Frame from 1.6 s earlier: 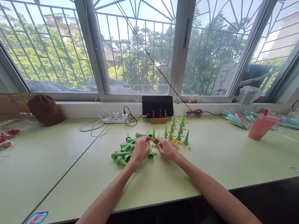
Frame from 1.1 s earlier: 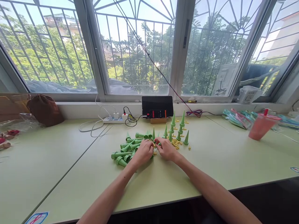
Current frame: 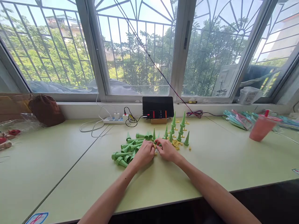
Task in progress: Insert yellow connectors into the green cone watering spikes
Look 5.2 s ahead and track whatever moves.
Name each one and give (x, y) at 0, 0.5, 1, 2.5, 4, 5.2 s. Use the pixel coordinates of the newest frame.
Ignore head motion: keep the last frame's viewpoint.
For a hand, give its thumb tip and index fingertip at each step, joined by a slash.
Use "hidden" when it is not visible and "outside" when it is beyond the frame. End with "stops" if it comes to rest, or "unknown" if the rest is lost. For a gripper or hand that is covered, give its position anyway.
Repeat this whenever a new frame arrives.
green cone watering spike: (151, 155) (151, 155) (151, 155) (151, 155) (151, 155) (151, 149)
left hand: (154, 147)/(157, 152) (154, 144)/(159, 145) (156, 145)/(162, 145) (156, 141)/(156, 144) (155, 141)/(154, 148) (155, 147)/(156, 148)
right hand: (157, 146)/(154, 144) (158, 141)/(156, 140) (158, 140)/(157, 141) (157, 139)/(157, 143) (160, 136)/(159, 140) (160, 136)/(159, 141)

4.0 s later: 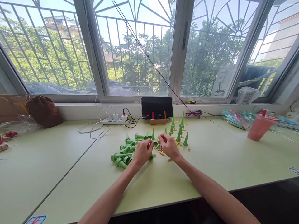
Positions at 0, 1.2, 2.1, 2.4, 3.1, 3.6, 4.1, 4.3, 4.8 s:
green cone watering spike: (151, 157) (150, 149) (147, 140) stops
small yellow connector: (158, 138) (159, 137) (157, 138) (156, 138) (155, 139) stops
left hand: (154, 142)/(153, 148) (154, 147)/(155, 149) (151, 139)/(151, 138) (151, 139)/(151, 138) (151, 139)/(152, 138) (152, 139)/(153, 139) stops
right hand: (159, 136)/(159, 141) (159, 137)/(158, 141) (158, 138)/(155, 140) (157, 139)/(155, 141) (156, 140)/(154, 142) (155, 142)/(153, 144) (154, 143)/(153, 143) (154, 142)/(154, 144) (155, 142)/(155, 147)

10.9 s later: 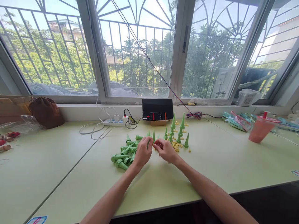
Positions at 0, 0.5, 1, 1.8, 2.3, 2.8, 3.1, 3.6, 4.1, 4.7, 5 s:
left hand: (152, 140)/(154, 143) (153, 140)/(155, 144) (155, 145)/(157, 143) stops
right hand: (154, 145)/(155, 147) (155, 142)/(158, 150) (156, 140)/(159, 150) (155, 140)/(160, 150) (155, 144)/(155, 146) (156, 144)/(157, 148) (157, 143)/(158, 149) (156, 143)/(159, 150) (156, 145)/(156, 147) (156, 144)/(157, 149) (156, 144)/(158, 150)

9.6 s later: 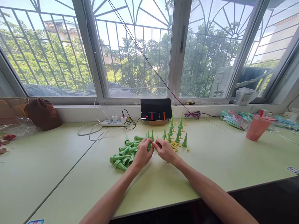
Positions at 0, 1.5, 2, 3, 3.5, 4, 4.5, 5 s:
green cone watering spike: (149, 142) (156, 144) (176, 129) (171, 132) stops
left hand: (152, 146)/(154, 145) (156, 152)/(157, 143) (156, 150)/(156, 144) stops
right hand: (153, 143)/(157, 149) (156, 140)/(160, 145) (178, 129)/(176, 131) (173, 127)/(174, 133) (170, 129)/(172, 134) (171, 129)/(171, 134) (163, 147)/(165, 150) (164, 149)/(166, 151)

